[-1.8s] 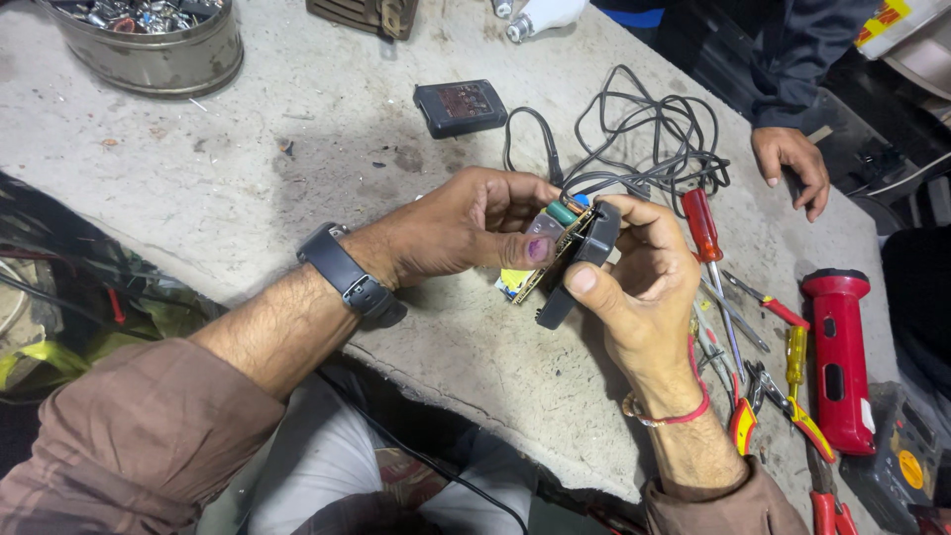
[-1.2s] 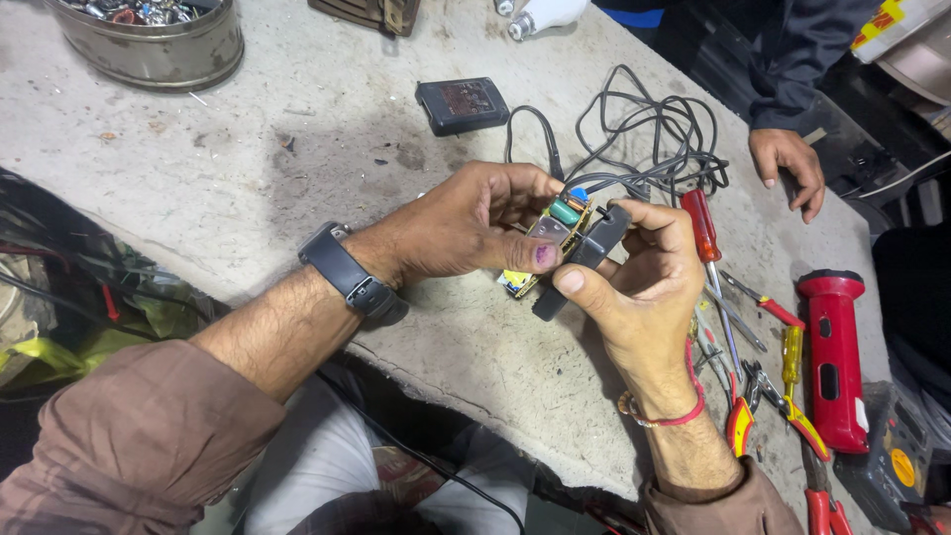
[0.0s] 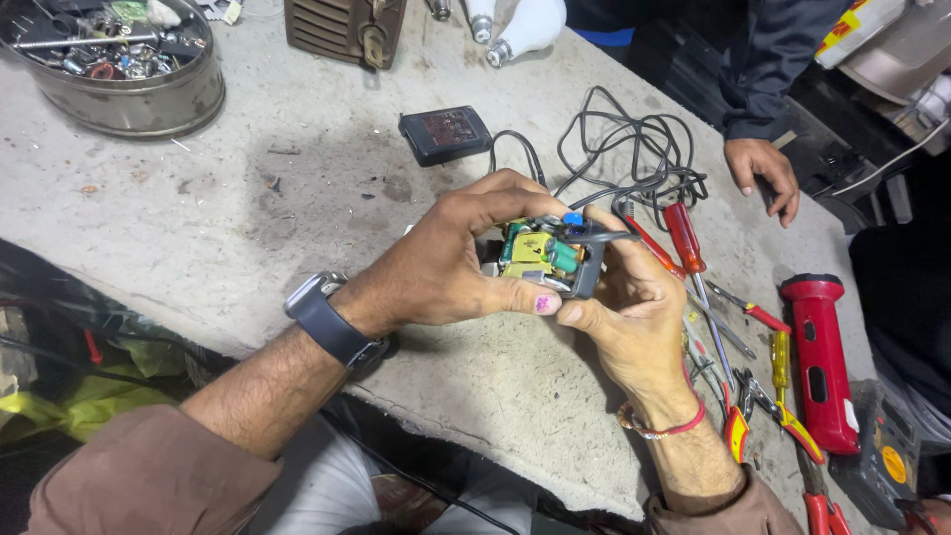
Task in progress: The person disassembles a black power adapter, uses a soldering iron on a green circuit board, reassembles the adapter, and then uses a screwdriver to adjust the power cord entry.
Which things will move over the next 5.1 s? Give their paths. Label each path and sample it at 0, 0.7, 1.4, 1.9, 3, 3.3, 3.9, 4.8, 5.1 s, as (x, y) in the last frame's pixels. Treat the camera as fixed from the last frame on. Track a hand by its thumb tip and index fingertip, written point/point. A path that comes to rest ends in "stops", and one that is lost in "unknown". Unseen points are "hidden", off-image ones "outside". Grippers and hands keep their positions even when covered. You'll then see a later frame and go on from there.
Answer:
adapter circuit board: (541, 253) (550, 246) (551, 241) (549, 253) (586, 251) (589, 253) (580, 253) (556, 249) (550, 245)
black adapter base shell: (588, 267) (510, 247) (518, 234) (528, 237) (576, 233) (581, 234) (574, 227) (557, 220) (552, 218)
left hand: (551, 313)/(573, 217) (550, 300)/(542, 155) (535, 276)/(551, 195) (525, 293)/(547, 188) (592, 282)/(562, 229) (594, 279)/(573, 227) (573, 280)/(558, 230) (557, 265)/(545, 231) (549, 263)/(542, 230)
right hand: (559, 311)/(589, 215) (601, 246)/(567, 213) (586, 262)/(598, 275) (540, 280)/(572, 212) (595, 255)/(583, 220) (596, 254)/(585, 217) (575, 264)/(573, 222) (570, 256)/(564, 226) (564, 262)/(562, 224)

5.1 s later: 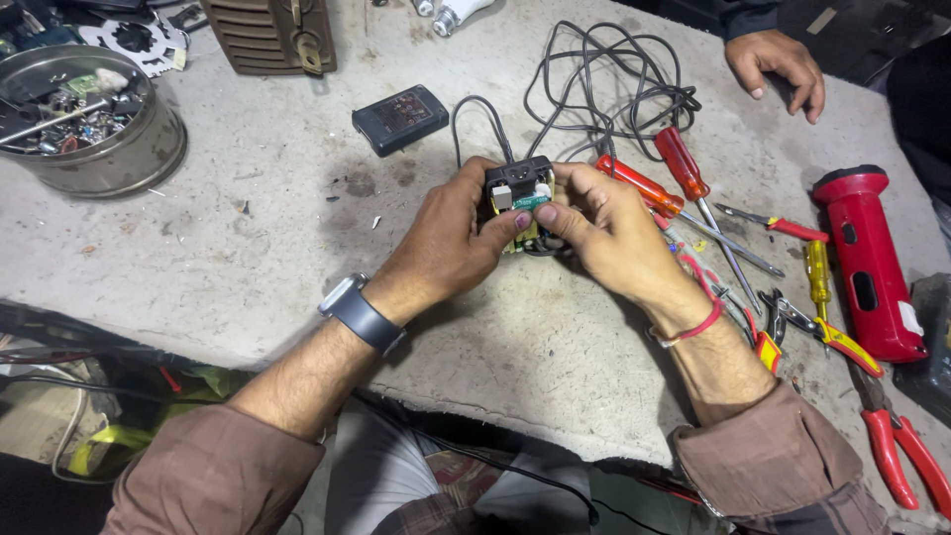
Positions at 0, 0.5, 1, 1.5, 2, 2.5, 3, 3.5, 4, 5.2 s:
adapter circuit board: (522, 201) (502, 198) (496, 212) (499, 208) (498, 223) (497, 220) (483, 225) (464, 232) (461, 236) (467, 230)
black adapter base shell: (517, 172) (488, 162) (475, 182) (496, 172) (501, 192) (501, 188) (481, 200) (446, 205) (454, 207) (472, 259)
black power cord: (603, 91) (603, 91) (603, 91) (603, 91) (603, 91) (603, 91) (603, 91) (601, 114) stops
left hand: (521, 219)/(511, 188) (513, 198)/(501, 161) (508, 211)/(497, 182) (486, 187)/(486, 175) (475, 203)/(487, 196) (468, 194)/(480, 191) (502, 231)/(486, 199) (471, 220)/(464, 192) (477, 230)/(468, 199) (476, 213)/(462, 193)
right hand: (539, 214)/(532, 177) (538, 211)/(520, 172) (517, 219)/(505, 182) (506, 250)/(508, 184) (512, 239)/(511, 200) (520, 249)/(517, 189) (513, 235)/(515, 196) (533, 259)/(532, 206) (528, 248)/(521, 232) (516, 227)/(528, 210)

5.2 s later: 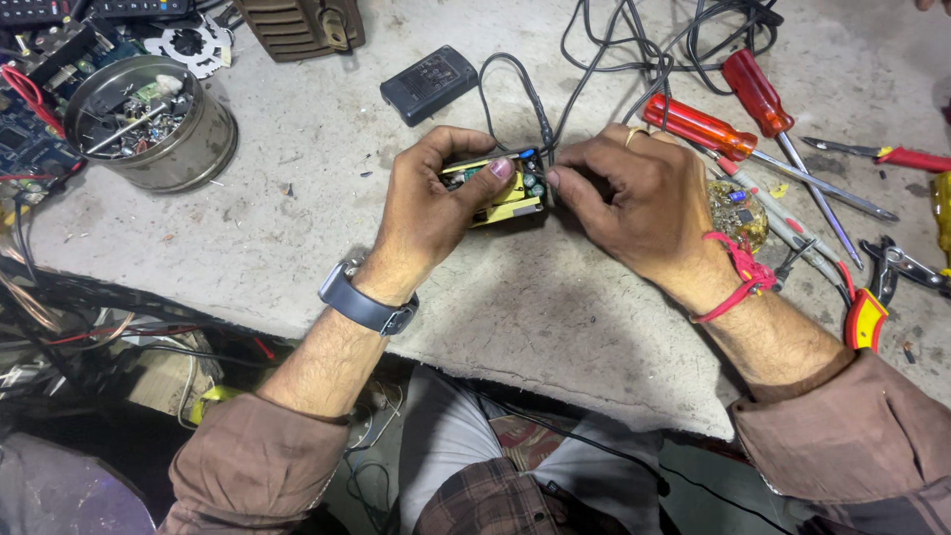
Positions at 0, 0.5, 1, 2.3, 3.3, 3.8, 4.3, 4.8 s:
adapter circuit board: (501, 190) (492, 183) (493, 198) (504, 192) (510, 244) (489, 233) (474, 218) (482, 231)
black adapter base shell: (508, 220) (479, 153) (481, 168) (509, 174) (507, 255) (490, 245) (484, 247) (485, 260)
black adapter cover with label: (428, 85) (428, 85) (428, 85) (428, 85) (388, 74) (592, 137) (573, 151) (558, 166)
black power cord: (648, 45) (648, 43) (650, 45) (645, 59) (643, 21) stops
left hand: (508, 170)/(493, 151) (496, 166)/(486, 144) (512, 198)/(503, 157) (535, 218)/(509, 173) (524, 232)/(500, 210) (522, 211)/(499, 149) (462, 264)/(434, 148) (469, 285)/(402, 164)
right hand: (548, 181)/(560, 161) (554, 187)/(551, 164) (551, 199)/(545, 183) (542, 204)/(571, 169) (347, 111)/(413, 58) (593, 158)/(580, 60) (563, 214)/(550, 149) (571, 226)/(543, 169)

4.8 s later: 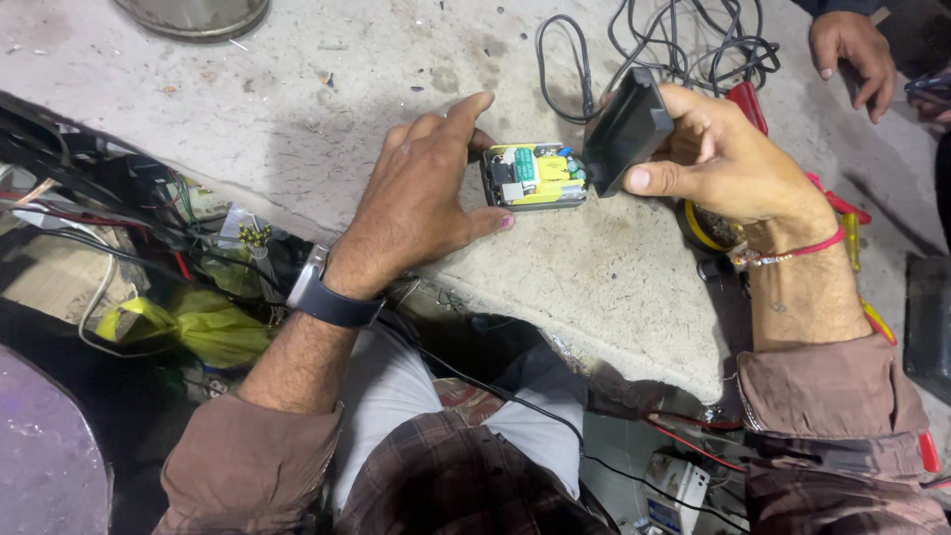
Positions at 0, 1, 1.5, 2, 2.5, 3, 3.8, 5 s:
adapter circuit board: (536, 175) (509, 181) hidden hidden hidden hidden hidden hidden
black adapter base shell: (532, 204) (512, 200) (511, 202) (496, 188) (545, 149) (561, 136) (593, 157) (625, 154)
black adapter cover with label: (626, 131) (540, 153) (535, 166) (533, 165) (579, 146) (585, 147) (624, 158) (667, 139)
left hand: (505, 226)/(480, 87) (511, 223)/(475, 76) (517, 220)/(478, 74) (515, 215)/(490, 66) (604, 182)/(558, 96) (592, 169)/(552, 102) (599, 209)/(587, 104) (666, 203)/(623, 86)
right hand: (627, 187)/(611, 130) (556, 213)/(539, 127) (555, 223)/(535, 137) (546, 217)/(530, 136) (568, 192)/(593, 117) (567, 188)/(595, 117) (589, 214)/(606, 113) (633, 215)/(621, 139)

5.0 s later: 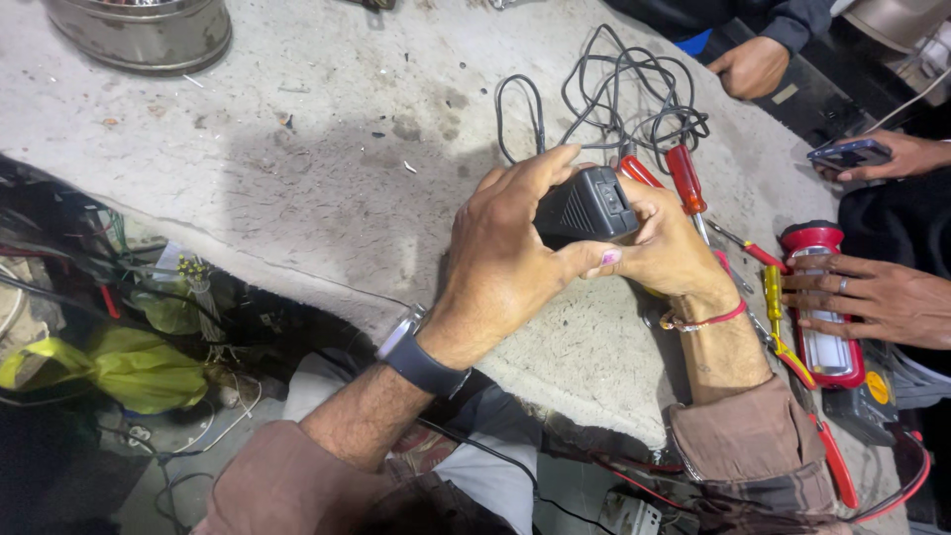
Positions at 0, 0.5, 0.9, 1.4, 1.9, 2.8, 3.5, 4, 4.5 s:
black adapter base shell: (572, 211) (558, 207) (556, 211) (556, 213) (544, 220) (524, 229) stops
black adapter cover with label: (609, 201) (586, 207) (585, 210) (581, 214) (568, 218) (550, 228) stops
left hand: (608, 260)/(569, 151) (581, 256)/(558, 161) (567, 258)/(553, 163) (567, 261)/(557, 165) (557, 257)/(566, 193) (546, 279)/(518, 168) (547, 284)/(536, 181) stops
right hand: (580, 267)/(569, 195) (553, 280)/(564, 161) (555, 276)/(566, 160) (552, 284)/(558, 160) (544, 289)/(548, 172) (525, 287)/(536, 177) (533, 300)/(544, 184) (534, 313)/(542, 195) (533, 301)/(544, 187)

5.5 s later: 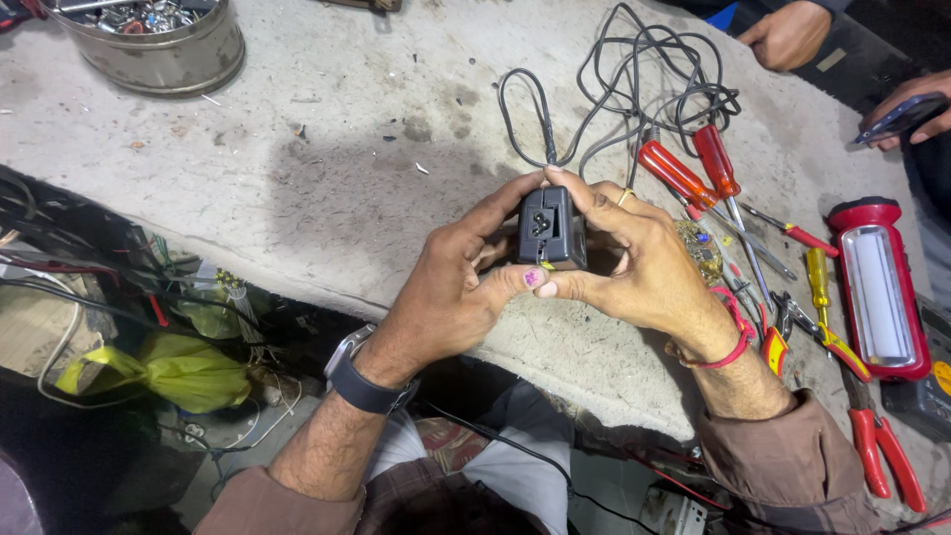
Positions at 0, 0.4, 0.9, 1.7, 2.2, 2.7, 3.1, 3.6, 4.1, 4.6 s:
black adapter base shell: (532, 227) (529, 234) (526, 225) (519, 219) (541, 205) (524, 218) (532, 215) (528, 222) (506, 256) (476, 235)
black adapter cover with label: (565, 229) (564, 232) (561, 226) (553, 220) (581, 206) (567, 222) (563, 213) (556, 222) (517, 217) (485, 196)
black power cord: (648, 80) (648, 80) (648, 80) (648, 80) (648, 80) (648, 80) (648, 80) (648, 80) (648, 80) (658, 100)
left hand: (544, 276)/(539, 175) (542, 271)/(547, 179) (541, 263)/(542, 177) (534, 258)/(498, 155) (459, 143)/(464, 128) (573, 277)/(544, 156) (556, 268)/(538, 158) (556, 274)/(546, 153) (496, 206)/(501, 163) (451, 177)/(478, 166)
right hand: (537, 299)/(551, 174) (544, 302)/(554, 171) (541, 300)/(557, 179) (532, 283)/(550, 181) (548, 258)/(573, 158) (546, 264)/(560, 169) (563, 294)/(564, 196) (551, 281)/(568, 190) (568, 286)/(578, 178) (570, 244)/(577, 213)

